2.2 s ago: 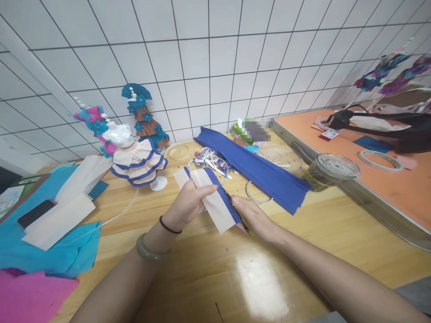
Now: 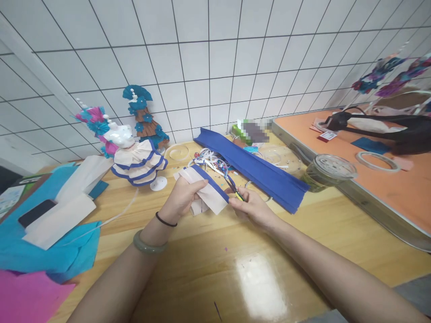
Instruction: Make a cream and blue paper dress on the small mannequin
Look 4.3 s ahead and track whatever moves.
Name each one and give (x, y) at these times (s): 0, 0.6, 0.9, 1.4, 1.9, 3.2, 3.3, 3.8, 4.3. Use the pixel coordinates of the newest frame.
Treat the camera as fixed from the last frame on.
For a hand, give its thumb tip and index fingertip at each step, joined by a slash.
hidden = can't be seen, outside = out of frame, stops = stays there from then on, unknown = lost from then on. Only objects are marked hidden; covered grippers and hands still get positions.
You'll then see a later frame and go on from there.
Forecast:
cream paper strip with blue edge: (208, 189) (209, 188) (202, 182) (197, 181) (199, 181) (201, 182) (201, 182) (201, 182) (206, 184)
yellow and black snips: (236, 190) (239, 188) (239, 194) (233, 206) stops
left hand: (210, 181)/(208, 173) (221, 185)/(218, 180) (218, 186)/(213, 178) (218, 188)/(211, 178) (220, 191)/(214, 179) (222, 193)/(218, 178) (222, 193)/(218, 178) (222, 192)/(217, 179) (225, 196)/(221, 179)
right hand: (229, 199)/(227, 196) (227, 199)/(234, 201) (229, 195)/(229, 197) (229, 192)/(223, 205) (228, 195)/(224, 208) (228, 194)/(230, 209) stops

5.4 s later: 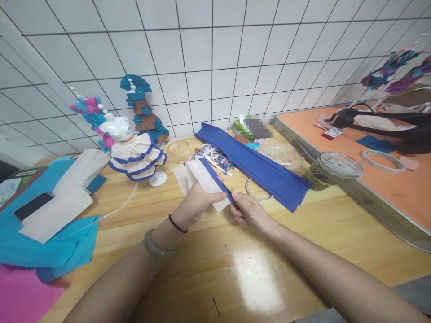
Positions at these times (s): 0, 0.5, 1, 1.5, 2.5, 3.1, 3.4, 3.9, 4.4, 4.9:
cream paper strip with blue edge: (209, 183) (210, 184) (209, 184) (212, 186) (213, 187) (215, 187) (214, 189) (213, 188) (218, 191) (218, 192)
left hand: (229, 195)/(225, 179) (222, 185)/(220, 177) (222, 186)/(220, 177) (224, 188)/(222, 180) (226, 190)/(225, 180) (226, 187)/(224, 180) (225, 184)/(221, 179) (222, 182)/(219, 177) (226, 189)/(223, 181) (227, 190)/(224, 186)

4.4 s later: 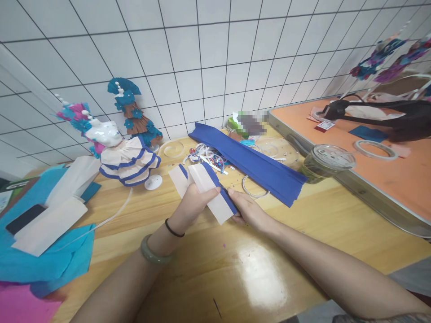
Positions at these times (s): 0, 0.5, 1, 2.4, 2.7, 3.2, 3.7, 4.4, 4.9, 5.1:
cream paper strip with blue edge: (213, 191) (213, 192) (214, 191) (210, 202) (203, 210) (201, 204) (205, 194) (204, 200) stops
yellow and black snips: hidden hidden hidden (227, 198) (231, 207) (230, 206) (235, 193) (237, 201) stops
left hand: (221, 188)/(218, 181) (222, 189)/(219, 186) (223, 189)/(221, 187) (220, 200)/(223, 196) (214, 213)/(219, 208) (215, 192)/(213, 197) (207, 175)/(207, 174) (211, 180)/(218, 176) (214, 185)/(223, 180) (212, 182)/(222, 177)
right hand: (227, 188)/(233, 210) (226, 189)/(230, 209) (226, 189)/(229, 207) (230, 198)/(231, 212) (225, 217)/(227, 215) (223, 212)/(228, 216) (235, 180)/(234, 202) (235, 180)/(230, 205) (232, 184)/(239, 216) (232, 185)/(239, 217)

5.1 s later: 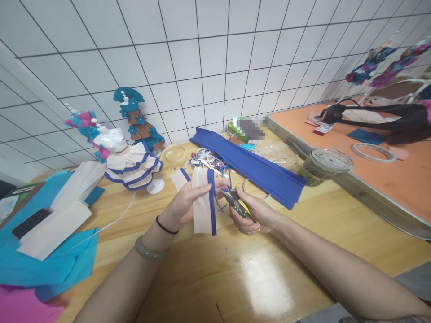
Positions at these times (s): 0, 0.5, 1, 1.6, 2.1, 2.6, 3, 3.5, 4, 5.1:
cream paper strip with blue edge: (204, 201) (202, 200) (203, 199) (206, 194) (205, 195) (206, 195) (210, 200) (215, 202) (220, 204) (222, 203)
yellow and black snips: (238, 205) (241, 195) (239, 204) (230, 204) (232, 214) (238, 215) (237, 213) (236, 213) (239, 216) (240, 216)
left hand: (213, 185)/(223, 180) (211, 184)/(220, 179) (214, 185)/(223, 185) (211, 180)/(210, 178) (209, 179)/(208, 174) (208, 179)/(204, 171) (214, 184)/(210, 177) (220, 186)/(214, 181) (226, 194)/(219, 185) (229, 195)/(220, 186)
right hand: (233, 188)/(240, 220) (237, 181)/(242, 207) (232, 186)/(239, 217) (229, 192)/(223, 208) (227, 199)/(222, 214) (233, 194)/(224, 213) (228, 193)/(226, 216) (230, 193)/(229, 220) (231, 192)/(233, 223) (232, 191)/(236, 223)

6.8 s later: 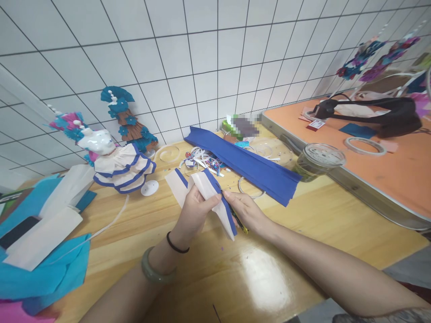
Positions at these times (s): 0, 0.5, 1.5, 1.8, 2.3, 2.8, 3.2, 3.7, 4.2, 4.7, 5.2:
cream paper strip with blue edge: (218, 204) (217, 207) (215, 211) (220, 211) (222, 213) (222, 214) (221, 213) (222, 214) (223, 211) (223, 211) (224, 216)
left hand: (224, 195)/(214, 182) (216, 187)/(214, 187) (214, 188)/(210, 181) (219, 193)/(212, 184) (221, 194)/(214, 186) (222, 195)/(216, 182) (222, 194)/(216, 181) (223, 195)/(215, 183) (223, 194)/(215, 186) (222, 194)/(216, 187) (216, 184)/(220, 188)
right hand: (224, 191)/(227, 219) (223, 193)/(228, 219) (225, 192)/(231, 224) (224, 191)/(225, 212) stops

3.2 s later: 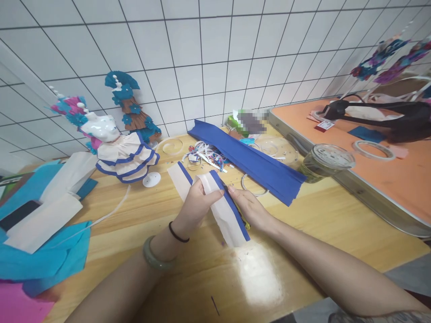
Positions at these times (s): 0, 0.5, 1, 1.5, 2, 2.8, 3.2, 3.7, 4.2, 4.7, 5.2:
cream paper strip with blue edge: (224, 208) (226, 209) (227, 207) (227, 206) (228, 211) (221, 212) (222, 217) (215, 201) (216, 202) (221, 206) (224, 210)
yellow and black snips: (241, 214) (243, 215) (245, 220) (245, 221) (238, 213) (226, 201) (231, 205) (235, 211) (237, 214) stops
left hand: (227, 190)/(221, 176) (227, 190)/(220, 177) (228, 189)/(220, 180) (227, 190)/(220, 182) (221, 179)/(224, 183) (212, 179)/(212, 180) (218, 180)/(218, 182) (216, 179)/(210, 165) (219, 182)/(210, 166) (225, 188)/(215, 169) (226, 189)/(216, 172)
right hand: (228, 187)/(231, 208) (228, 187)/(232, 208) (227, 186)/(232, 206) (227, 187)/(232, 205) (227, 187)/(231, 206) (224, 196)/(232, 215) (229, 200)/(239, 218) (231, 195)/(236, 218) (229, 191)/(229, 211) (229, 189)/(225, 205) (229, 187)/(225, 205)

